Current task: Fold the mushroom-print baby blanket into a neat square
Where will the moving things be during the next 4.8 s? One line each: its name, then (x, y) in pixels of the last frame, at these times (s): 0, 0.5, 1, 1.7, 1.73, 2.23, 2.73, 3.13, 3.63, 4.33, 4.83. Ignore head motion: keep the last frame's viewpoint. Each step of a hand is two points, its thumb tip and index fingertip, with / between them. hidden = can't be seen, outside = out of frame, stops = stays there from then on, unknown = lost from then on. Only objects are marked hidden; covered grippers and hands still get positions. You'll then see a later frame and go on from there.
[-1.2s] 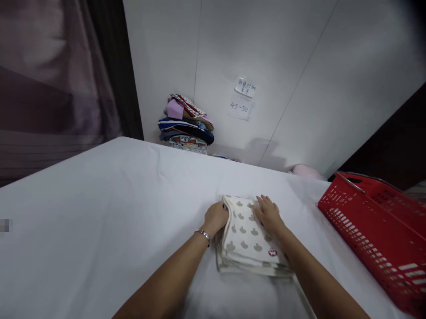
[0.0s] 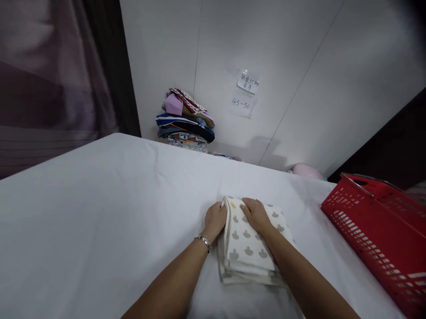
mushroom-print baby blanket: (253, 241) (257, 241) (258, 239) (256, 239) (255, 238) (251, 237) (253, 237) (258, 237) (257, 236) (262, 236) (261, 237)
right hand: (243, 205)/(240, 201) (228, 208)/(228, 202) (230, 207)/(228, 203) (277, 208)/(276, 205) (277, 209)/(276, 206) (276, 203)/(274, 206) (276, 205)/(274, 205) (282, 221)/(286, 215) (284, 235)/(287, 226) (234, 259)/(232, 238) (243, 258)/(232, 251)

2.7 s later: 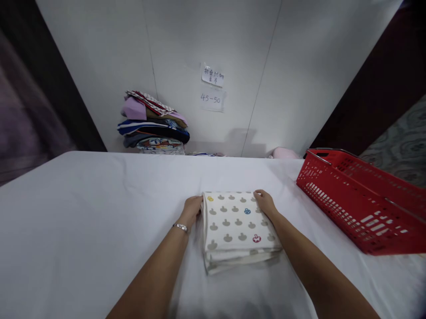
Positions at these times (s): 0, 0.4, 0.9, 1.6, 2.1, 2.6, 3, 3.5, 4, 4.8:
left hand: (205, 198)/(204, 202) (209, 207)/(203, 212) (207, 211)/(203, 211) (210, 224)/(211, 223) (210, 225)/(207, 224) (211, 223)/(209, 223) (206, 209)/(210, 217) (214, 209)/(211, 214) (210, 204)/(206, 204) (220, 204)/(217, 195)
right hand: (256, 192)/(255, 193) (262, 205)/(266, 199) (265, 217)/(268, 208) (218, 254)/(213, 234) (225, 251)/(214, 247) (221, 258)/(212, 250) (226, 251)/(217, 245) (218, 271)/(209, 261) (222, 279)/(208, 265) (242, 270)/(233, 248)

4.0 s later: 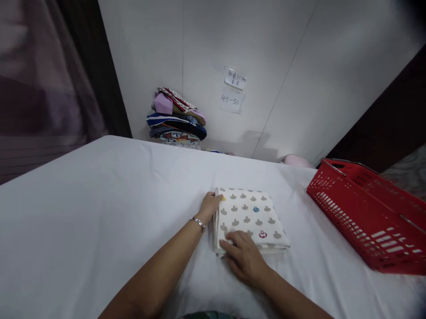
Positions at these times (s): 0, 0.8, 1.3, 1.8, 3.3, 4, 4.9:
mushroom-print baby blanket: (249, 219) (250, 217) (247, 216) (241, 219) (235, 197) (235, 198) (235, 201)
left hand: (223, 195)/(218, 195) (233, 195)/(230, 187) (239, 220)/(238, 208) unknown
right hand: (230, 258)/(219, 245) (248, 253)/(243, 233) (278, 224)/(273, 218) (265, 196)/(267, 194) (260, 215)/(253, 212) (265, 217)/(257, 212) (266, 223)/(257, 216)

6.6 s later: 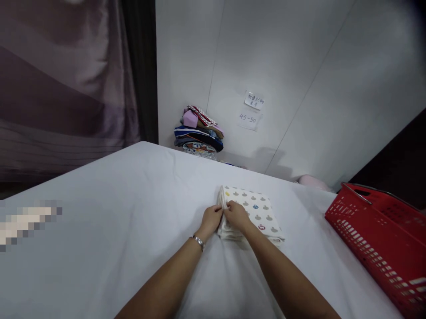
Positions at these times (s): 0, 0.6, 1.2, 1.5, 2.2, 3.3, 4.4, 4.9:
mushroom-print baby blanket: (250, 213) (249, 214) (249, 214) (250, 214) (243, 214) (242, 215) (258, 179) (241, 230)
left hand: (222, 211)/(226, 210) (221, 207)/(224, 213) (227, 197)/(222, 195) (224, 195)/(224, 197) (224, 195)/(222, 195) (229, 194)/(221, 183) (233, 161)/(231, 151) (198, 249)/(217, 246)
right hand: (226, 210)/(226, 207) (225, 214)/(221, 210) (221, 236)/(216, 233) (226, 241)/(217, 235) (254, 213)/(255, 204) unknown

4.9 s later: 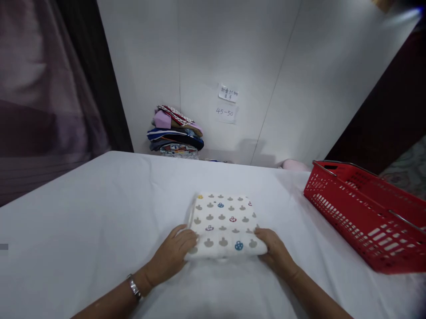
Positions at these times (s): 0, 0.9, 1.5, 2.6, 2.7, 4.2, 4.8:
mushroom-print baby blanket: (224, 226) (224, 235) (224, 237) (225, 238) (225, 238) (224, 195) (218, 232)
left hand: (180, 255)/(200, 247) (200, 219)/(194, 217) (195, 225)/(193, 219) (201, 212)/(190, 207) (202, 212)/(189, 207) (190, 206)/(183, 186) (178, 259)/(188, 242)
right hand: (259, 252)/(252, 239) (247, 214)/(250, 206) (247, 222)/(249, 211) (247, 212)/(254, 205) (247, 211)/(252, 205) (258, 203)/(258, 191) (261, 239)/(253, 228)

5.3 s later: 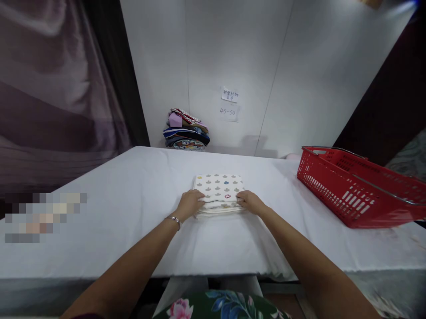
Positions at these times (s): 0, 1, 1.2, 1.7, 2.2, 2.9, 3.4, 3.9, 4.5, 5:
left hand: (202, 201)/(205, 198) (209, 208)/(212, 202) (206, 204)/(210, 205) (206, 203)/(212, 202) (203, 209)/(213, 205) (194, 216)/(205, 209) (192, 199)/(193, 202) (193, 207)/(191, 216) (195, 207)/(194, 213) (191, 204)/(192, 207)
right hand: (239, 201)/(235, 200) (246, 204)/(239, 199) (247, 200)/(241, 196) (249, 202)/(244, 197) (248, 207)/(242, 203) (235, 217)/(227, 205) (217, 210)/(212, 196) (202, 210)/(198, 207) (197, 211)/(195, 208) (204, 202)/(200, 200)

